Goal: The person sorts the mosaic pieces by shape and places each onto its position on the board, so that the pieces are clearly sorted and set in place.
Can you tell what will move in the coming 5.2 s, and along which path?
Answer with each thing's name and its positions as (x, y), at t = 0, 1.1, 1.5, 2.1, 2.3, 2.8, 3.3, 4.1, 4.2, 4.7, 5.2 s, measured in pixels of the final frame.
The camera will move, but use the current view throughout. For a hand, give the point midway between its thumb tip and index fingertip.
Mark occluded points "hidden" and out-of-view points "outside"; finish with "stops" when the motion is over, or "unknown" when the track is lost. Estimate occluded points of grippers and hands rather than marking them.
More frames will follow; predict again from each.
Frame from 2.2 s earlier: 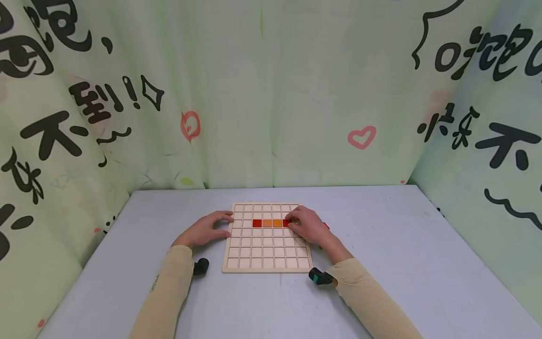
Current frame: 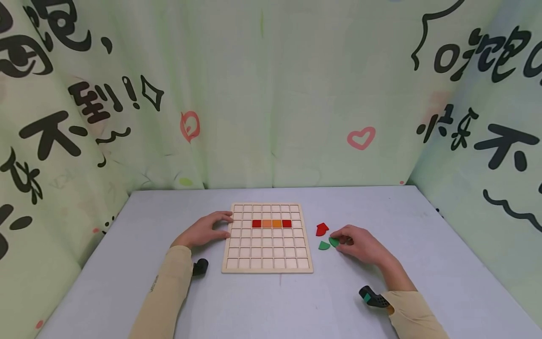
green quarter-circle tile: (334, 242) (330, 233) (315, 229) (288, 229) (279, 232) (263, 234) (257, 233) stops
right hand: (340, 241) (336, 232) (321, 229) (295, 229) (286, 232) (271, 234) (265, 233) stops

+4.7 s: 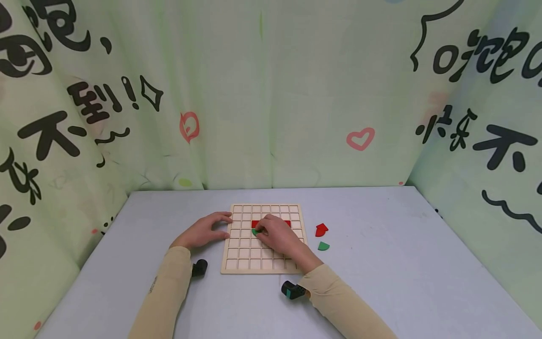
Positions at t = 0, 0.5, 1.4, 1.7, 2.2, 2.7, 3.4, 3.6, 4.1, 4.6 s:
right hand: (264, 232) (265, 232) (274, 229) (285, 229) (317, 230) (338, 236) (330, 243) stops

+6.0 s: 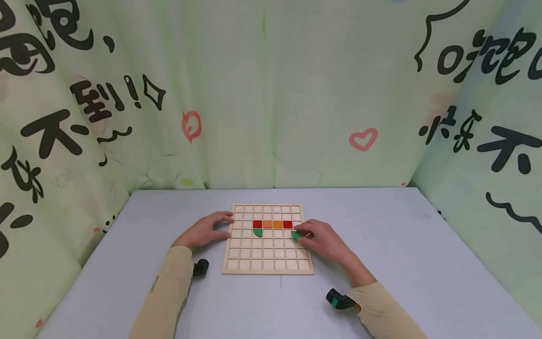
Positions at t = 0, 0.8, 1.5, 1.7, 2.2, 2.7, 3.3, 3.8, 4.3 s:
green quarter-circle tile: (296, 235) (273, 234) (267, 234) stops
right hand: (303, 234) (280, 233) (274, 233) (274, 233) (274, 232) (275, 231) (274, 231) (275, 231) (286, 225)

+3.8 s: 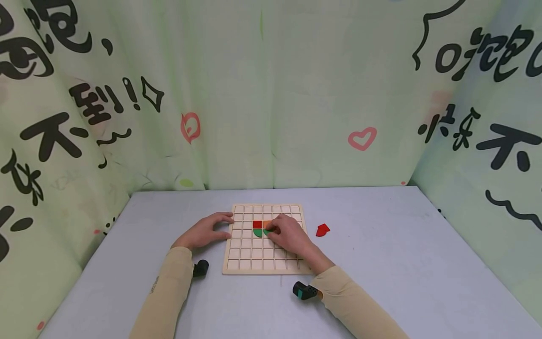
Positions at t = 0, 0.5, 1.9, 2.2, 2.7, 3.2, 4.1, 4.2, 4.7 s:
red quarter-circle tile: (324, 227) (324, 227) (324, 227) (324, 228) (323, 230) (324, 230) (301, 232) (299, 231) (284, 234)
right hand: (274, 231) (286, 225) (334, 222) (331, 227) (331, 229) (330, 229) (307, 231) (304, 231) (290, 234)

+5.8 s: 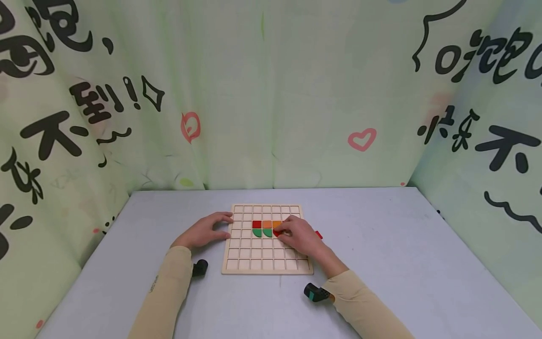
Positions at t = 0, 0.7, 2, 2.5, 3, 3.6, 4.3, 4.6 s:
right hand: (283, 233) (284, 232) (288, 231) (308, 226) (329, 229) (322, 234) stops

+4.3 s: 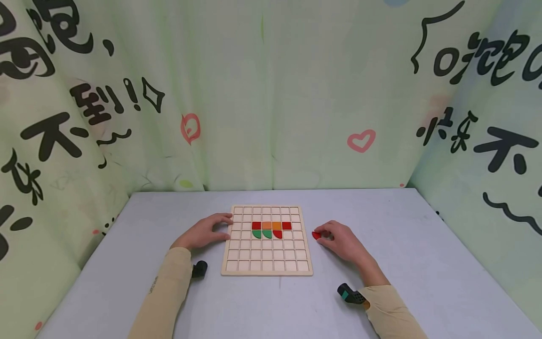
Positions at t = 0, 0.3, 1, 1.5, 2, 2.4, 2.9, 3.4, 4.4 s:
red quarter-circle tile: (316, 235) (316, 235) (311, 235) (301, 235) (291, 236) (287, 235) stops
right hand: (322, 235) (323, 235) (317, 234) (308, 235) (298, 236) stops

